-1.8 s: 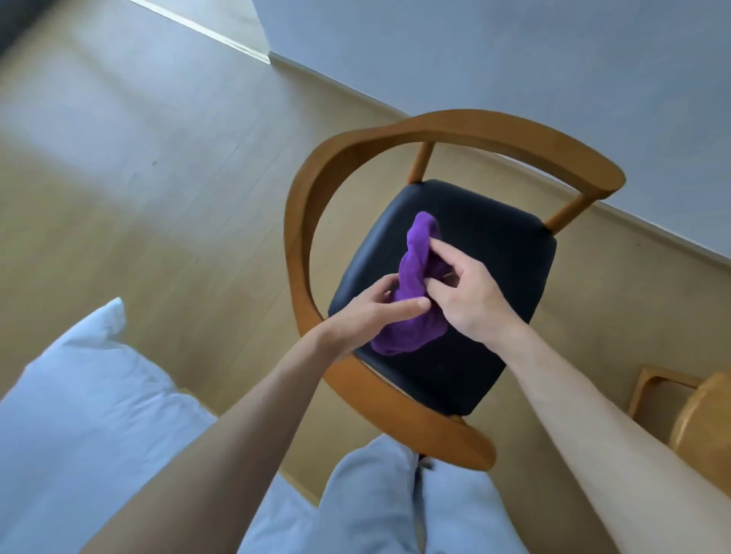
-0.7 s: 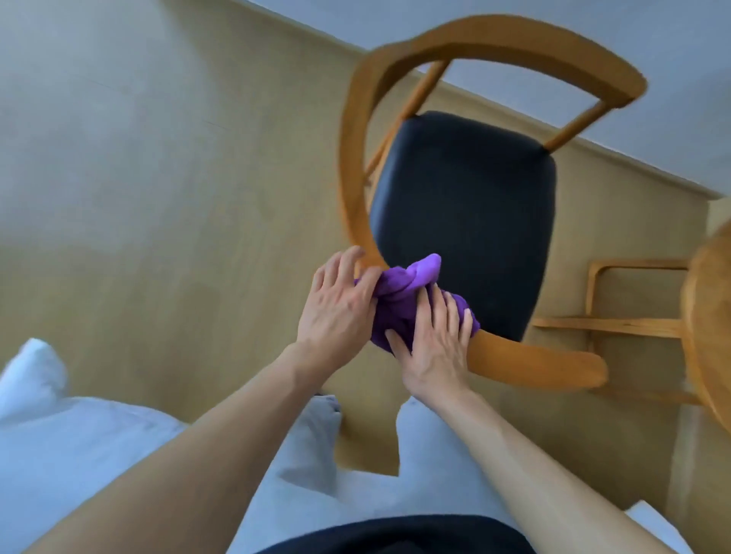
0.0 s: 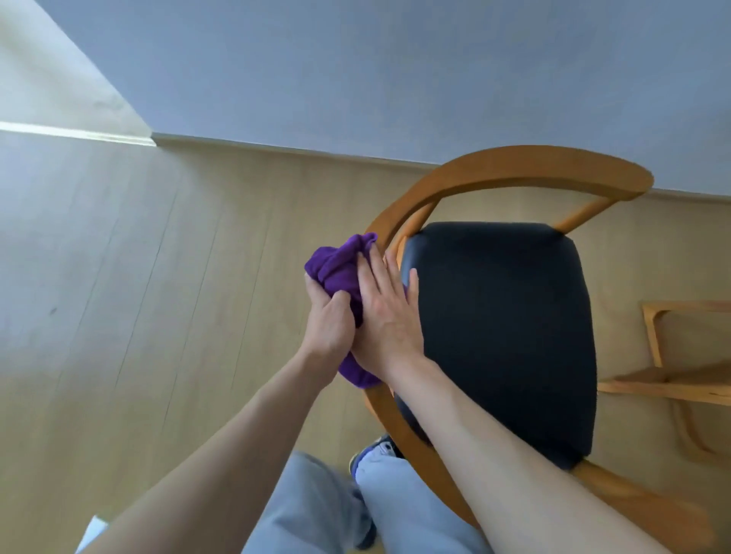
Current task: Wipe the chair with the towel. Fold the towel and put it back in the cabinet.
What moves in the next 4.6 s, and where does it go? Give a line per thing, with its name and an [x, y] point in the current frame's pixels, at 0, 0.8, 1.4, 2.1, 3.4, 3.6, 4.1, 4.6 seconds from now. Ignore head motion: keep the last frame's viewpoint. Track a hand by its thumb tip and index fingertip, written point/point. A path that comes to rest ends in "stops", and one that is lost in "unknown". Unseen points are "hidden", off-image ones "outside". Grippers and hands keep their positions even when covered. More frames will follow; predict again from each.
purple towel: [346, 291] [511, 152] [645, 170] hidden hidden hidden hidden hidden
left hand: [345, 297]/[330, 263] [519, 140]/[518, 124] [653, 160]/[666, 144] unknown
right hand: [342, 307]/[363, 247] [507, 152]/[544, 133] [638, 166]/[648, 171] unknown

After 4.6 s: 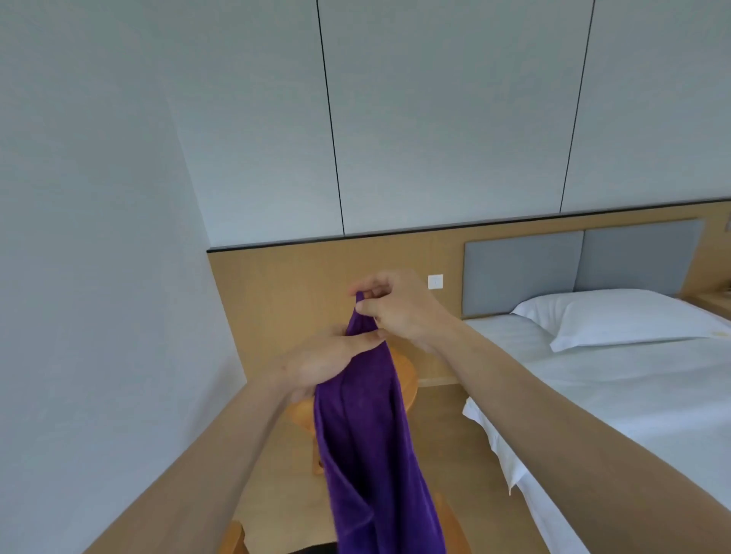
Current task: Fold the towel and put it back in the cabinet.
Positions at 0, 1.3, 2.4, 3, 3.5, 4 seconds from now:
purple towel: [368, 440] [297, 452] [315, 439] [357, 440] [397, 448] [403, 442]
left hand: [388, 335]/[387, 351] [186, 355]/[219, 365] [206, 387]/[222, 386] [234, 390]/[243, 370] [414, 392]/[391, 347] [365, 351]/[360, 321]
right hand: [361, 306]/[348, 294] [348, 416]/[348, 412] [406, 361]/[402, 360] [432, 333]/[449, 349] [401, 366]/[372, 359] [405, 337]/[395, 297]

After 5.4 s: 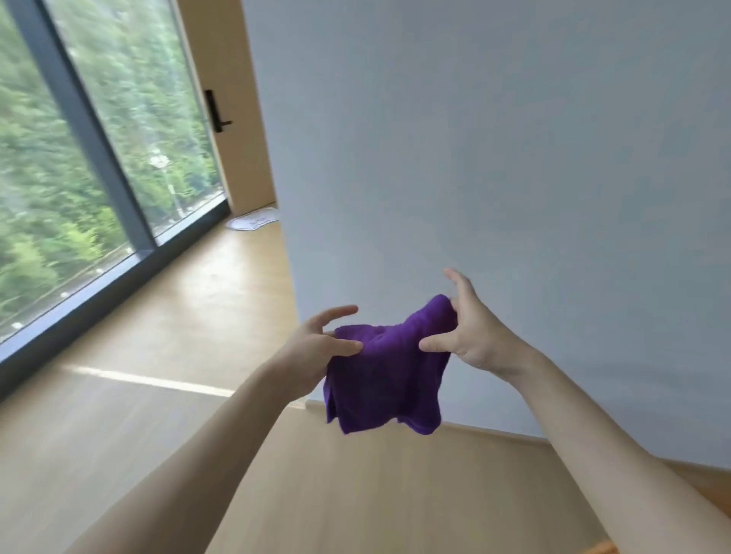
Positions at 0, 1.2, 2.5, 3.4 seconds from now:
purple towel: [388, 371] [159, 224] [285, 162] [354, 199]
left hand: [361, 358]/[363, 315] [135, 207]/[141, 220] [280, 153]/[283, 159] [355, 193]/[362, 194]
right hand: [418, 349]/[434, 281] [176, 200]/[176, 204] [301, 159]/[301, 164] [359, 203]/[363, 206]

